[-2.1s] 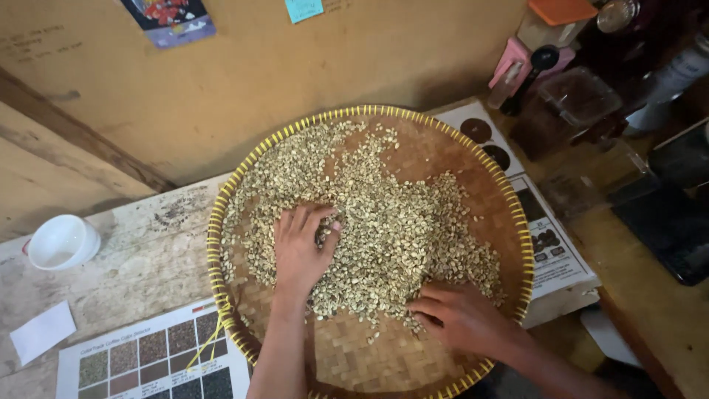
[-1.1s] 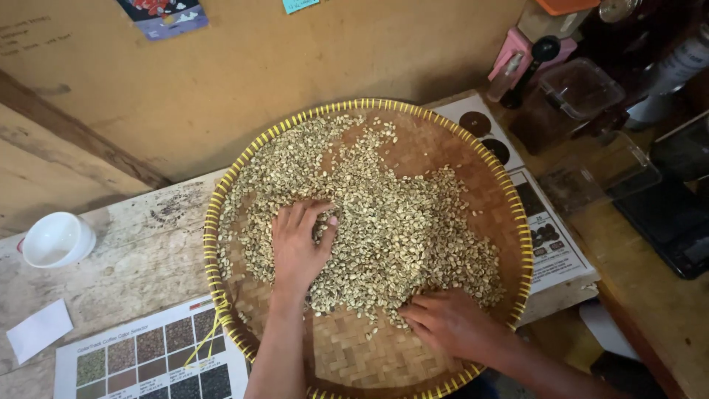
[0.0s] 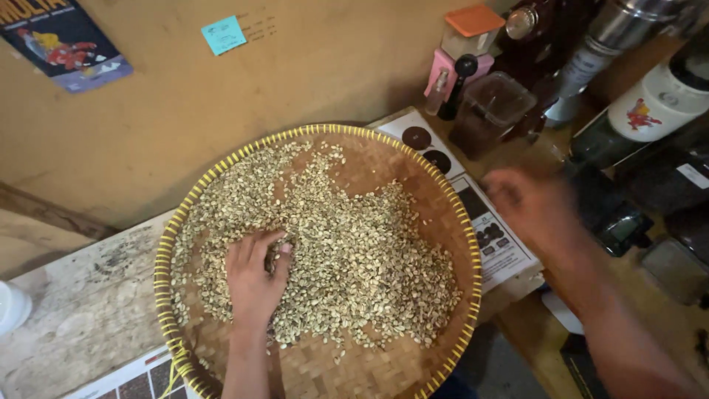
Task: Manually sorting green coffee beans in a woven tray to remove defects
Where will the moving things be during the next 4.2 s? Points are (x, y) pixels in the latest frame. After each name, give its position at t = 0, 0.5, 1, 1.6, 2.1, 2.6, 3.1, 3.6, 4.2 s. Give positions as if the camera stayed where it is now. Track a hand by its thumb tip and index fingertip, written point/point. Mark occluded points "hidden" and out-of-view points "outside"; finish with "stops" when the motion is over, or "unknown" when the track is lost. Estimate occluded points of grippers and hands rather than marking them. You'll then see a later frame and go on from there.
left hand: (287, 247)/(284, 234) (230, 246)/(216, 232) (267, 239)/(268, 225) (252, 239)/(256, 223) (252, 239)/(256, 221) (248, 239)/(253, 223) (248, 238)/(252, 223) (250, 239)/(253, 224) (259, 240)/(260, 223)
right hand: (488, 195)/(487, 184) (352, 280)/(337, 265) (328, 341)/(307, 341) (317, 338)/(297, 340) (304, 340)/(301, 341) (301, 342)/(304, 352) (292, 356)/(305, 349) (305, 346)/(293, 344) (524, 140)/(533, 145)

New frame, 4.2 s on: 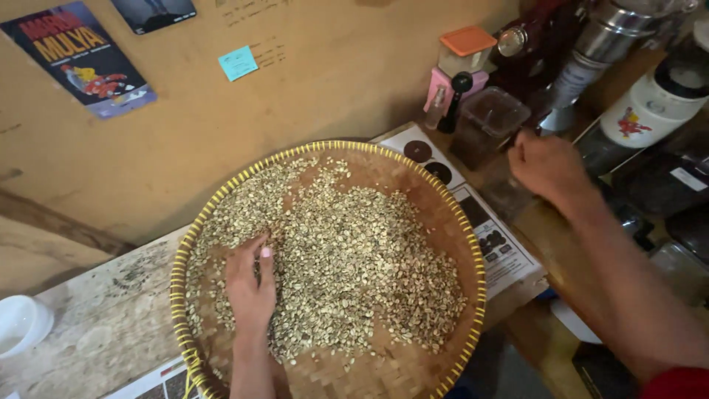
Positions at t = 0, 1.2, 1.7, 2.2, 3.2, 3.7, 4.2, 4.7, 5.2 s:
left hand: (266, 252)/(266, 236) (194, 265)/(199, 249) (189, 268)/(194, 252) (266, 254)/(244, 240) (268, 247)/(266, 234) (267, 247)/(268, 233) (269, 247)/(270, 231) (265, 250)/(268, 236) (228, 256)/(233, 242)
right hand: (516, 150)/(525, 154) (267, 360)/(263, 349) (265, 279)/(256, 252) (355, 218)/(348, 195) (317, 317)/(320, 313) (310, 312)/(308, 309) (406, 234)/(401, 240) (499, 183)/(496, 174) (345, 296)/(316, 280)

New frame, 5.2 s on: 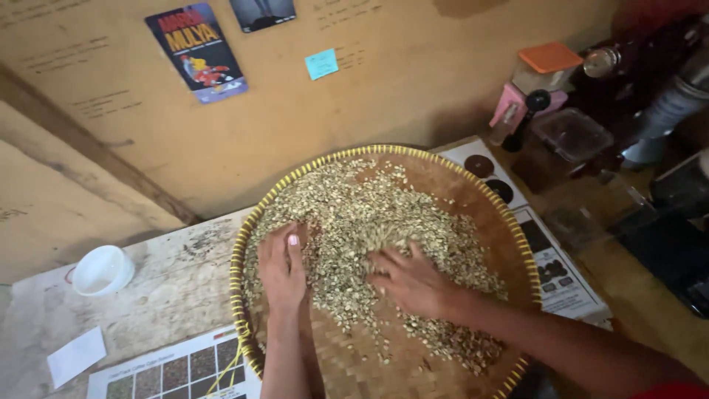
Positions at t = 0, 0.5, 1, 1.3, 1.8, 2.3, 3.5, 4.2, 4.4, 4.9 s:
pile of green coffee beans: (374, 249) (384, 239) (384, 236) (389, 241) (386, 251) (385, 247) (379, 251) stops
left hand: (291, 239)/(296, 226) (241, 247)/(248, 232) (216, 262)/(226, 241) (227, 257)/(235, 239) (272, 245)/(273, 232) (405, 270)/(394, 237) (333, 244)/(329, 229) (322, 252)/(335, 247) (317, 252)/(330, 247) (322, 240)/(324, 233)
right hand: (391, 296)/(365, 276) (300, 338)/(287, 317) (263, 315)/(251, 291) (267, 231)/(269, 210) (369, 258)/(367, 244) (429, 242)/(408, 226) (404, 324)/(393, 325) (621, 202)/(616, 201) (613, 207)/(606, 193) (385, 283)/(383, 246)

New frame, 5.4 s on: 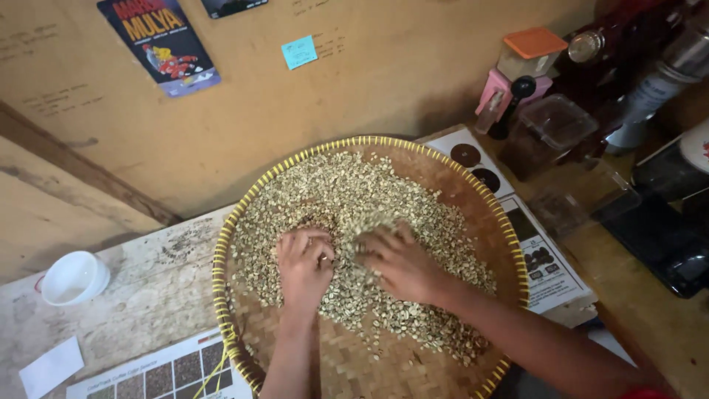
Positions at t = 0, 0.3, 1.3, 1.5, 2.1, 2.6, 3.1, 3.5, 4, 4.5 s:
pile of green coffee beans: (360, 246) (362, 247) (365, 250) (366, 250) (359, 250) (369, 253) (354, 262) (356, 257) stops
left hand: (325, 253)/(329, 261) (311, 248)/(317, 252) (356, 260)/(353, 240) (336, 262)/(337, 239) (309, 241)/(299, 225) (287, 231)/(284, 220) (277, 230)/(274, 219) (295, 234)/(288, 217) (313, 234)/(307, 220) (326, 261)/(332, 243)
right hand: (373, 276)/(354, 256) (369, 328)/(354, 311) (426, 226)/(419, 216) (407, 231)/(403, 212) (390, 251)/(383, 234) (382, 205)/(380, 175) (346, 248)/(335, 243) (374, 326)/(349, 300) (376, 279)/(367, 272) (374, 280)/(369, 279)

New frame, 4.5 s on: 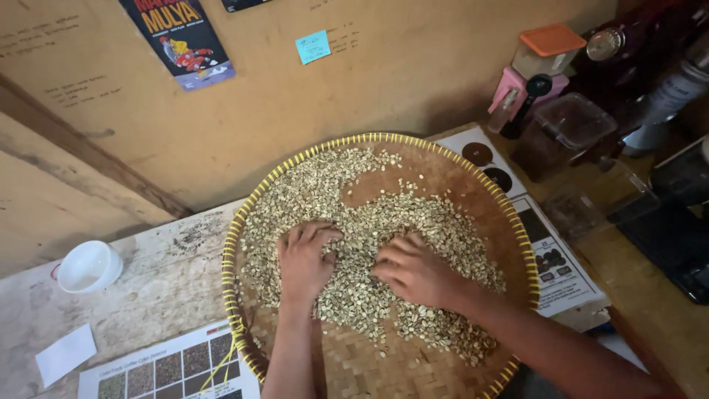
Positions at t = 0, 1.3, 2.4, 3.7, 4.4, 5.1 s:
left hand: (333, 255)/(341, 237) (300, 228)/(300, 219) (273, 226)/(262, 210) (203, 255)/(207, 224) stops
right hand: (382, 275)/(377, 275) (381, 394)/(360, 378) (301, 263)/(305, 244) (298, 256)/(297, 256) (296, 293)/(294, 296) (305, 293)/(307, 289)

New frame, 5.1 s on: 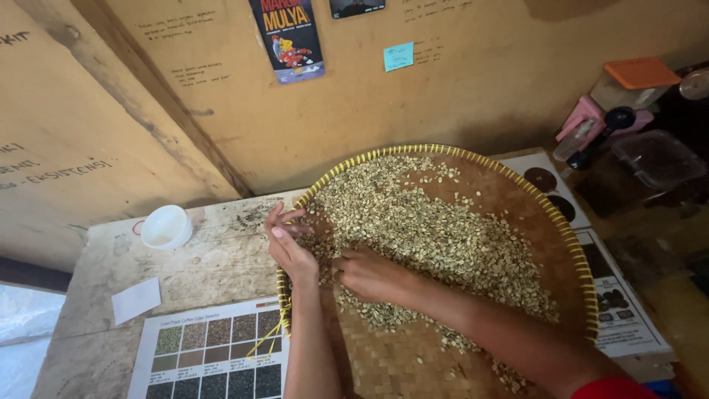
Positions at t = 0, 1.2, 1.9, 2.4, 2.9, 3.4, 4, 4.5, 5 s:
left hand: (271, 230)/(282, 205) (275, 227)/(285, 204) (299, 222)/(303, 204) (298, 225)/(302, 208) (284, 227)/(293, 204) (272, 233)/(278, 206) (331, 222)/(335, 205) (451, 277)/(445, 256) (394, 246)/(395, 230)
right hand: (349, 287)/(352, 283) (348, 296)/(332, 276) (690, 242)/(678, 220) (524, 283)/(508, 277) (392, 278)/(392, 264) (318, 295)/(315, 273) (404, 263)/(403, 240) (463, 253)/(455, 244) (458, 270)/(456, 258)

